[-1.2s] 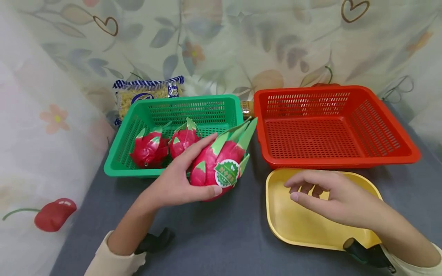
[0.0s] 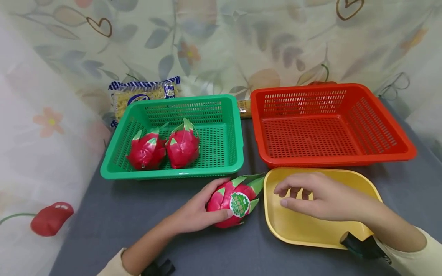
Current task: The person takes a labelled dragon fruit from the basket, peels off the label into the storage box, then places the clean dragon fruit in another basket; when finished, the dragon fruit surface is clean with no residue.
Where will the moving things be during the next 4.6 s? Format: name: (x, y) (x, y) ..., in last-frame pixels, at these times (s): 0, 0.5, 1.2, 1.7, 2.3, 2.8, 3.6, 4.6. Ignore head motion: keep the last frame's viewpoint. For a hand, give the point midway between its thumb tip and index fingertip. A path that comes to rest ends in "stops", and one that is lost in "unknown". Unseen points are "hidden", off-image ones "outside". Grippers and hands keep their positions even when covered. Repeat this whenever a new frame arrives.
right hand: (277, 198) (264, 190) (253, 193) (252, 196) (247, 193) (238, 198) (243, 200) (245, 193)

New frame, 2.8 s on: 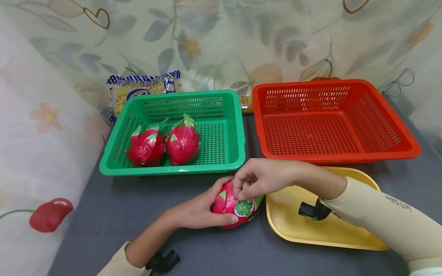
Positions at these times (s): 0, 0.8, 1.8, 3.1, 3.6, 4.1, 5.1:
round green and white label: (244, 207) (246, 208) (246, 197) (285, 189) (287, 199) (281, 192) (282, 192)
right hand: (239, 196) (244, 198) (247, 191) (277, 186) (282, 193) (276, 187) (281, 181)

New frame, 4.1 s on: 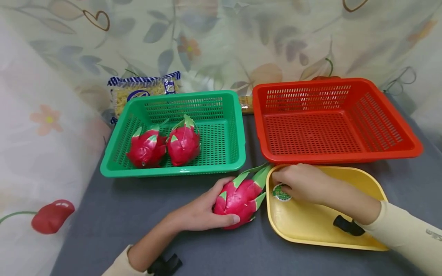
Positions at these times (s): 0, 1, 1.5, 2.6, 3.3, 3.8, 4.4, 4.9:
pink dragon fruit: (238, 201) (238, 201) (237, 200) (224, 181) (271, 111) (287, 106) (285, 111) (281, 122)
left hand: (236, 197) (236, 197) (236, 197) (217, 178) (269, 113) (289, 111) (290, 120) (289, 131)
right hand: (277, 187) (282, 181) (289, 189) (307, 194) (303, 198) (303, 208) stops

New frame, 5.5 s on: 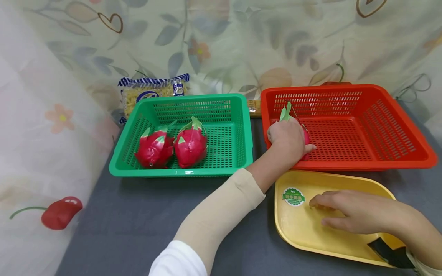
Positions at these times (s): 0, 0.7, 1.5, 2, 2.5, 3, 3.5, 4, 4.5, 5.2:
pink dragon fruit: (190, 147) (190, 147) (192, 144) (193, 144) (190, 139) (194, 135) (207, 160) (222, 204) (229, 222) (247, 200)
round green and white label: hidden hidden hidden hidden hidden (211, 136) (223, 163) (234, 216) (241, 230) (256, 192)
left hand: (299, 142) (266, 120) (206, 140) (206, 142) (203, 134) (204, 126) (211, 147) (227, 192) (234, 209) (244, 185)
right hand: (311, 214) (309, 205) (301, 188) (294, 192) (295, 193) (298, 192) (297, 193) (297, 193) (301, 194) (286, 192)

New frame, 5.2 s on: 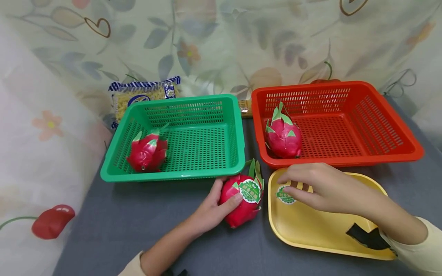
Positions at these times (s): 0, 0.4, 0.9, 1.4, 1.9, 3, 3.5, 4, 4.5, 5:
round green and white label: (250, 192) (258, 206) (257, 205) (256, 205) (255, 205) (256, 207) (253, 205) (251, 203) (252, 204) (274, 193)
left hand: (238, 185) (245, 192) (246, 191) (245, 190) (244, 191) (241, 190) (241, 190) (239, 188) stops
right hand: (278, 190) (254, 191) (258, 197) (258, 196) (256, 196) (258, 198) (259, 199) (259, 197) (261, 199) (278, 189)

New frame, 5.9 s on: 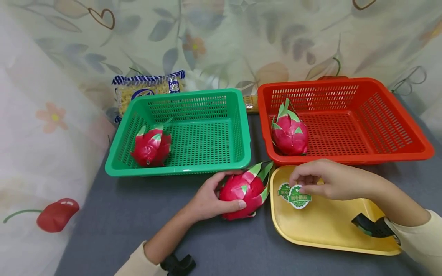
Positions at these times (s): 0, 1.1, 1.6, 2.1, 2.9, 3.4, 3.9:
round green and white label: (299, 197) (314, 196) stops
left hand: (242, 185) (243, 185) (243, 185) (243, 186) (243, 191) (231, 198) (241, 189)
right hand: (292, 189) (309, 191) (310, 187) (310, 187) (313, 190) stops

